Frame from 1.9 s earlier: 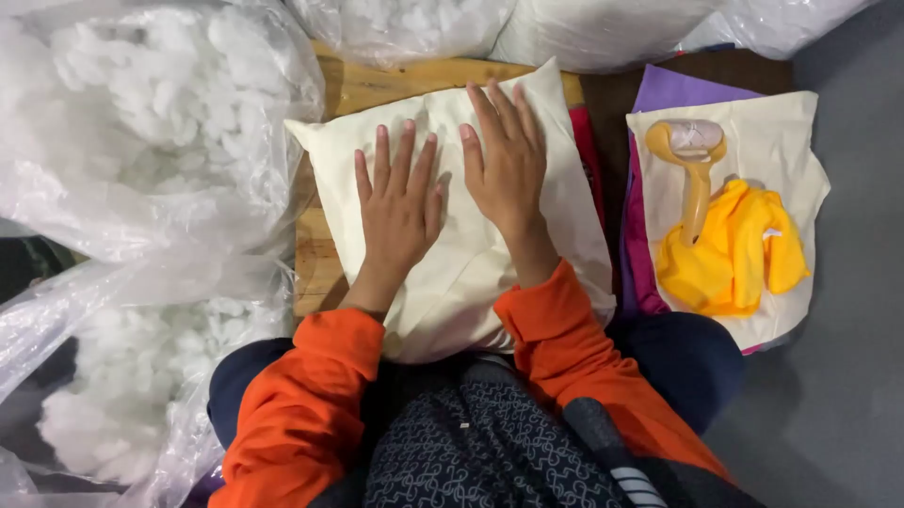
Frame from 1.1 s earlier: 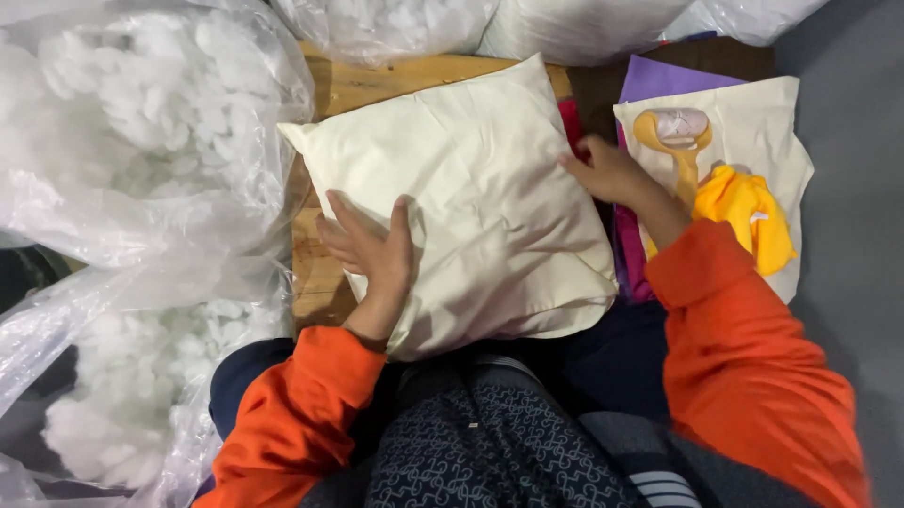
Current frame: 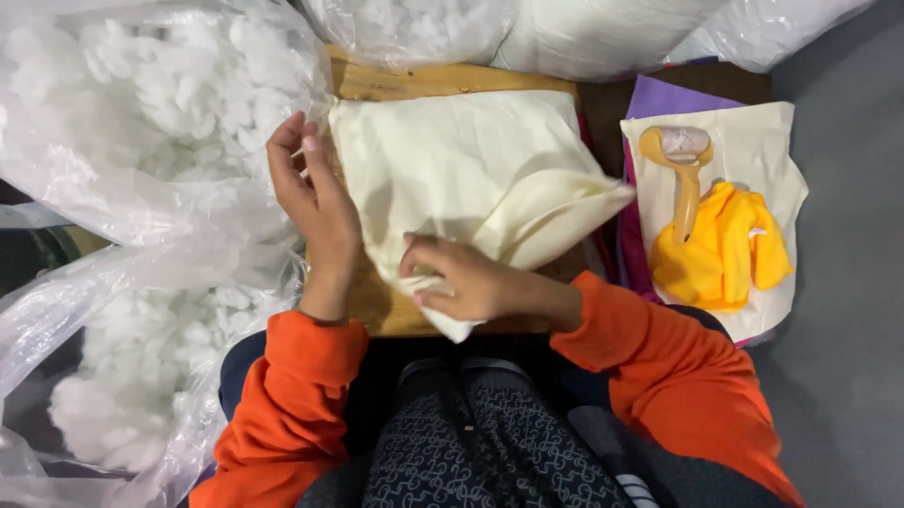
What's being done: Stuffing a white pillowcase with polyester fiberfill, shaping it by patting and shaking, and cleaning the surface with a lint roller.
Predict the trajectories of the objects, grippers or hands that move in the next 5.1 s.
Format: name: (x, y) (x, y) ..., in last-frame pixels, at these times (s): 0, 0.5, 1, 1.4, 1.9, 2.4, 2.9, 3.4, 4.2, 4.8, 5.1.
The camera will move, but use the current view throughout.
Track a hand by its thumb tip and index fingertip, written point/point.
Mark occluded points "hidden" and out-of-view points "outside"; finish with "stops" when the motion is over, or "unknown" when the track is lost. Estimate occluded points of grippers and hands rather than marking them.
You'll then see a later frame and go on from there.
cream-white pillowcase: (466, 190) (461, 220) (456, 220) (460, 224) (460, 217) (462, 214) (460, 212) (464, 211) (482, 216) (513, 232) (556, 226)
left hand: (302, 142)/(298, 118) (435, 195)/(425, 148) (425, 177)/(409, 135) (451, 185)/(437, 132) (442, 187)/(430, 140) (415, 166)/(392, 126) (429, 172)/(405, 134) (412, 162)/(378, 128) (557, 301)/(549, 229) (333, 226)/(344, 211) (409, 243)/(449, 216)
right hand: (417, 301)/(409, 274) (432, 210)/(425, 162) (504, 143)/(518, 113) (517, 150)/(529, 123) (445, 170)/(446, 138) (513, 139)/(530, 110) (503, 152)/(520, 124) (540, 150)/(543, 127) (599, 228)/(598, 234) (642, 209)/(681, 166) (746, 186)/(752, 151)

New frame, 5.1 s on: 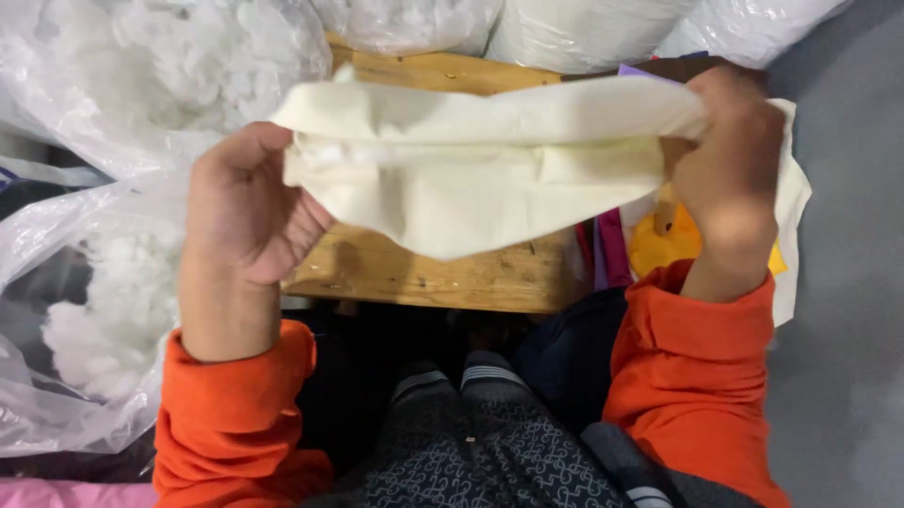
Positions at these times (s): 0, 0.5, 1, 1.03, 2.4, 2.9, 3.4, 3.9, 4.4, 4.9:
cream-white pillowcase: (473, 158) (510, 135) (454, 140) (454, 140) (489, 184) (477, 123) (441, 136) (463, 165) (448, 160) (502, 172)
left hand: (303, 136)/(344, 118) (316, 77)/(357, 61) (265, 96)/(244, 7) (256, 97)/(243, 7) (391, 127)/(410, 132) (299, 104)/(266, 47) (272, 98)/(276, 41) (304, 137)/(308, 88) (393, 127)/(367, 124) (408, 192)/(435, 167)
right hand: (684, 141)/(684, 103) (699, 93)/(688, 59) (573, 156)/(605, 90) (570, 154)/(602, 91) (591, 132)/(577, 128) (685, 134)/(724, 110) (576, 160)/(586, 165) (618, 158)/(606, 179) (545, 207)/(543, 224) (572, 193)/(573, 134)

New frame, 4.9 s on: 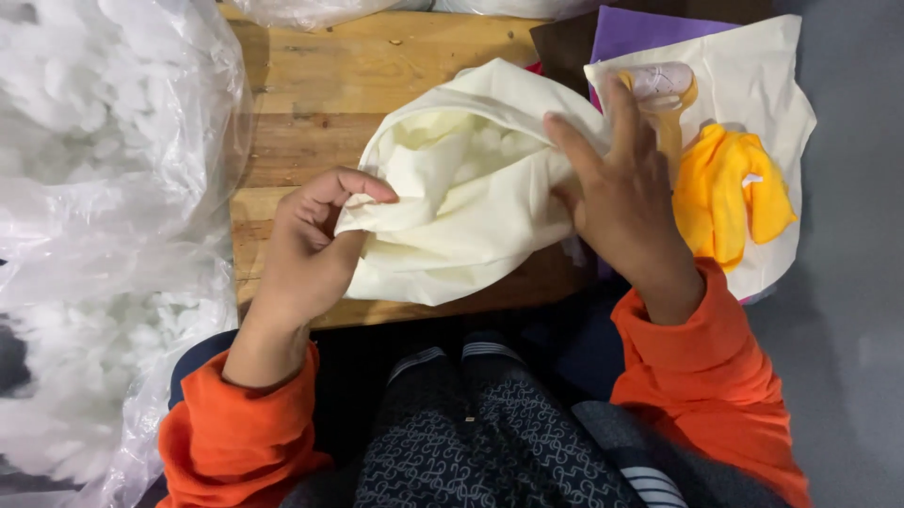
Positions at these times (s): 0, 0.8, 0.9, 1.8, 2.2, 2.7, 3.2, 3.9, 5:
cream-white pillowcase: (473, 183) (422, 180) (442, 187) (433, 184) (431, 216) (440, 234) (415, 203) (426, 202) (420, 215)
left hand: (363, 230)/(390, 197) (261, 179)/(265, 119) (226, 186)/(268, 111) (294, 170)/(306, 155) (322, 183)/(314, 148) (306, 234)/(323, 174) (382, 237)/(393, 219) (415, 223)/(422, 195) (377, 202)/(397, 169)
right hand: (559, 190)/(554, 122) (563, 173)/(561, 179) (633, 100)/(593, 119) (507, 216)/(505, 202) (493, 215)/(469, 134) (452, 270)/(455, 255) (491, 269)/(497, 251) (457, 232)/(445, 202) (459, 258)/(435, 214)

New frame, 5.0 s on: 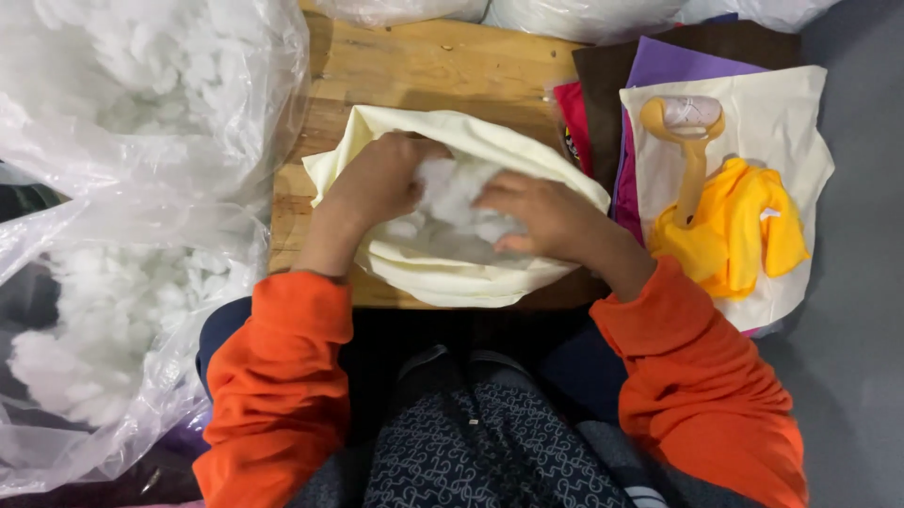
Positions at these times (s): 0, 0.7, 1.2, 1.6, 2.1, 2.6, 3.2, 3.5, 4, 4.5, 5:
cream-white pillowcase: (455, 205) (468, 180) (464, 195) (474, 196) (452, 199) stops
clump of white fiberfill: hidden hidden hidden hidden hidden hidden (141, 38) (138, 63) (489, 177) (431, 164) (456, 205)
left hand: (416, 187)/(438, 159) (365, 206)/(384, 129) (383, 217)/(385, 128) (435, 227)/(430, 145) (352, 149)/(327, 102) (162, 125)/(97, 70) (248, 108)/(83, 9) (135, 76)/(31, 3) (468, 215)/(466, 155) (425, 157)/(427, 129) (428, 206)/(422, 167)
right hand: (488, 248)/(470, 205) (532, 158)/(534, 120) (536, 236)/(536, 136) (553, 203)/(560, 139) (463, 169)/(445, 139) (162, 88)/(57, 8) (187, 59)/(194, 38) (77, 34)/(103, 31) (474, 227)/(472, 186) (530, 219)/(509, 160) (467, 236)/(471, 178)

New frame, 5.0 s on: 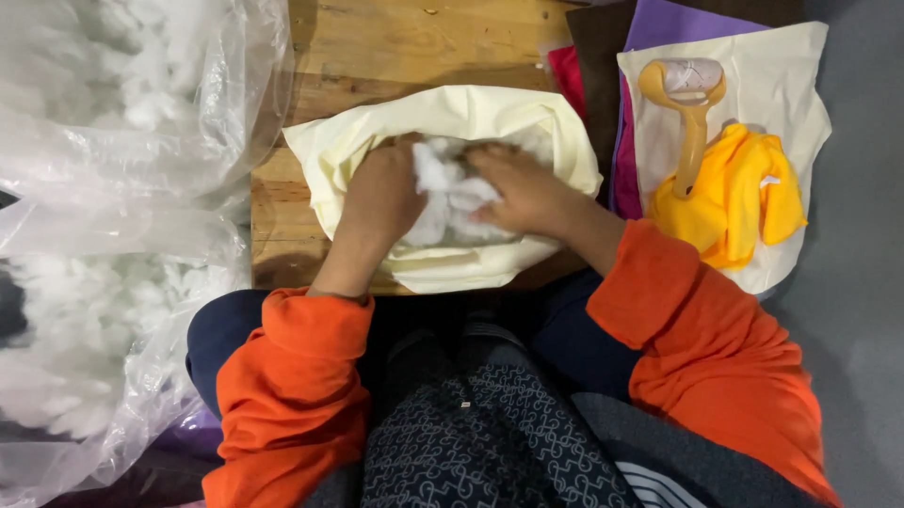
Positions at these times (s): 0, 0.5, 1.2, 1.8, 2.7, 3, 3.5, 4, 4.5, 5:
cream-white pillowcase: (452, 186) (452, 186) (452, 186) (452, 186) (452, 186) (452, 186) (452, 186) (452, 186) (458, 97) (466, 148)
clump of white fiberfill: (449, 190) (447, 187) (358, 150) (198, 182) (457, 179) (480, 215) hidden hidden hidden hidden
left hand: (420, 193)/(411, 151) (486, 193)/(462, 106) (361, 200)/(342, 189) (201, 148)/(176, 94) (440, 190)/(467, 147) (473, 232)/(472, 187) (458, 184)/(455, 148) (384, 172)/(340, 147) (294, 105)/(268, 54) (369, 144)/(347, 63)
right hand: (463, 222)/(463, 160) (450, 202)/(453, 177) (469, 240)/(461, 161) (480, 171)/(480, 165) (496, 171)/(490, 177) (484, 229)/(474, 199) (515, 156)/(533, 147) (556, 157)/(588, 155) (659, 82)/(632, 80) (582, 124)/(596, 124)

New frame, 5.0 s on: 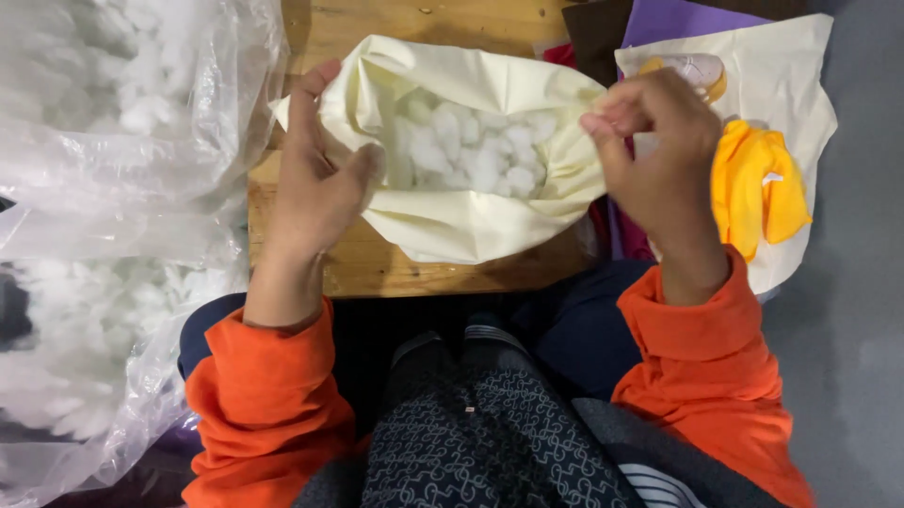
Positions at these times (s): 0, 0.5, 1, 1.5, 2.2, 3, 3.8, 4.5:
cream-white pillowcase: (466, 152) (444, 158) stops
clump of white fiberfill: hidden hidden hidden hidden hidden (86, 26) (485, 33) (482, 161)
left hand: (367, 152)/(344, 72) (440, 188)/(451, 169) (406, 184)/(410, 127) (444, 184)/(445, 129) (167, 109)/(54, 56) (183, 85)/outside (3, 29)/outside (485, 182)/(489, 105)
right hand: (580, 129)/(594, 130) (473, 162)/(479, 115) (508, 183)/(490, 149) (487, 170)/(484, 151) (115, 84)/(92, 56) (119, 43)/(110, 22) (534, 35)/(462, 14) (470, 191)/(482, 142)

